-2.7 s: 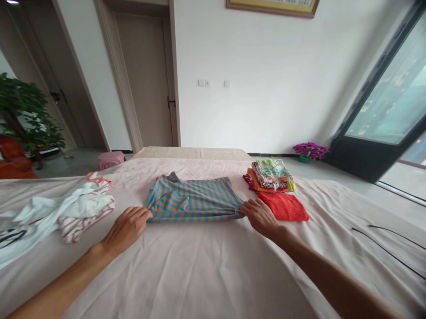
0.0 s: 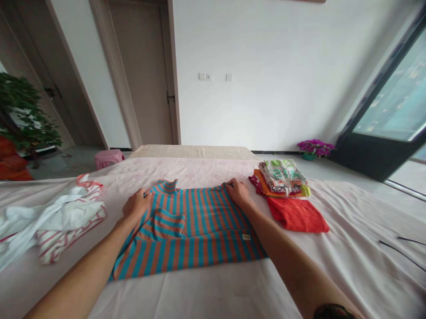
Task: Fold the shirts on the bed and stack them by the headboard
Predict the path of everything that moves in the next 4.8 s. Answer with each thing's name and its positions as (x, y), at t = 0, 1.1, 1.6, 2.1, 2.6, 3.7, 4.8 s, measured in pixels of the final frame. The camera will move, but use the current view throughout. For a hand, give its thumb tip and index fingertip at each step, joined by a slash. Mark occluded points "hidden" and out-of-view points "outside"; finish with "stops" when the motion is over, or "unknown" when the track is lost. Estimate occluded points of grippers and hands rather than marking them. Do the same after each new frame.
teal and orange striped shirt: (191, 227) (200, 218) (198, 220) (196, 218) (200, 220) (200, 222) (197, 219)
left hand: (151, 192)/(148, 195) (170, 202)/(169, 194) (135, 236)/(130, 230) (124, 250)/(126, 241) (116, 260)/(118, 256) (106, 261)/(107, 262) (157, 247)/(154, 224)
right hand: (228, 185)/(230, 184) (226, 203)/(226, 192) (199, 208)/(204, 215) (190, 212)/(190, 212) (173, 251)/(173, 251) (175, 254)/(175, 260) (183, 209)/(185, 213)

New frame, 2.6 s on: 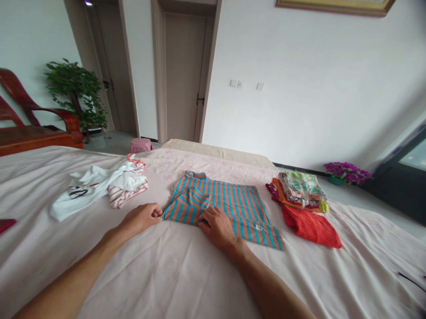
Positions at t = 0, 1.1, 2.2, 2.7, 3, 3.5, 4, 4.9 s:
left hand: (159, 218)/(160, 216) (153, 217)/(153, 217) (187, 218)/(185, 201) (186, 218)/(189, 203) stops
right hand: (200, 223)/(200, 223) (202, 225)/(201, 230) (208, 195)/(208, 200) (216, 196)/(215, 199) (205, 197)/(202, 192) (210, 212)/(209, 199) (262, 217)/(262, 217) (268, 219)/(266, 212)

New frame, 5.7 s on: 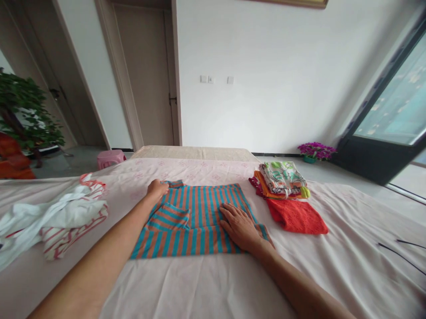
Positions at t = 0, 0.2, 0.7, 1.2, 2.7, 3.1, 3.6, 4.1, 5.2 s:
teal and orange striped shirt: (198, 220) (199, 219) (197, 224) (202, 224) (203, 228) (194, 226) stops
left hand: (170, 187)/(168, 186) (171, 187)/(169, 187) (148, 218)/(158, 215) (166, 213)/(170, 213) (158, 225)/(162, 226) (141, 207)/(146, 198) (148, 202)/(152, 200) (144, 205)/(151, 199) (154, 213)/(160, 214)
right hand: (222, 221)/(219, 209) (222, 220)/(219, 209) (223, 221)/(219, 210) (229, 209)/(224, 204) (245, 206)/(239, 205) (202, 219)/(196, 218) (176, 216)/(170, 215) (185, 229)/(176, 228) (187, 239)/(177, 237)

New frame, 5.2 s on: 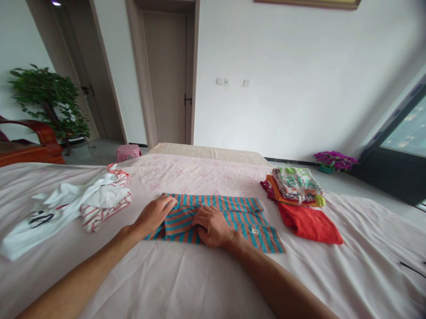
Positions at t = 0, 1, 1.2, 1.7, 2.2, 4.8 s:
teal and orange striped shirt: (210, 222) (213, 221) (212, 222) (212, 221) (211, 222) (187, 221)
left hand: (174, 203)/(178, 205) (201, 209)/(203, 204) (195, 210)/(202, 209) (201, 215)/(203, 211) (197, 215)/(200, 216) (186, 205)/(188, 196)
right hand: (201, 230)/(192, 227) (256, 210)/(249, 208) (259, 213)/(251, 211) (251, 209)/(247, 208) (263, 216)/(256, 211) (205, 200)/(203, 197)

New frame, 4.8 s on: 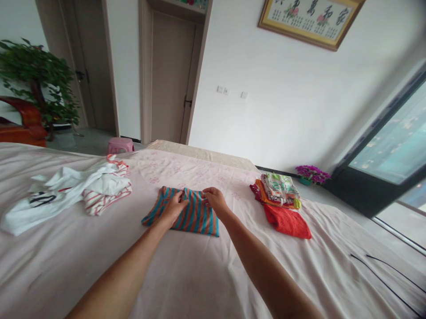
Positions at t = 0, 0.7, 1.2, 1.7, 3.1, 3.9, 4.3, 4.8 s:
teal and orange striped shirt: (186, 212) (186, 211) (192, 211) (201, 211) (191, 212) (187, 214) (183, 214) (196, 211)
left hand: (186, 198)/(188, 191) (199, 211)/(197, 198) (207, 211)/(203, 200) (188, 187)/(198, 191) (191, 210)/(183, 197) (163, 203)/(169, 201) (171, 208)/(161, 194) (200, 194)/(197, 176)
right hand: (205, 194)/(203, 192) (217, 206)/(218, 200) (215, 203)/(212, 199) (209, 185)/(209, 184) (201, 197)/(199, 192) (211, 233)/(211, 238) (199, 212)/(201, 203) (197, 251)/(190, 237)

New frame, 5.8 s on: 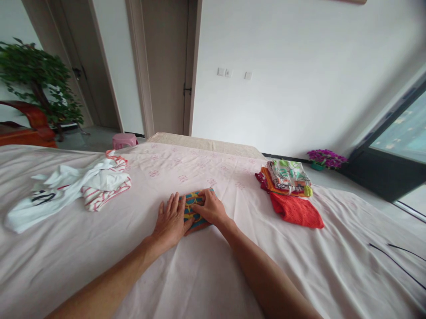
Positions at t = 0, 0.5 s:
right hand: (194, 206)/(200, 196) (200, 214)/(197, 197)

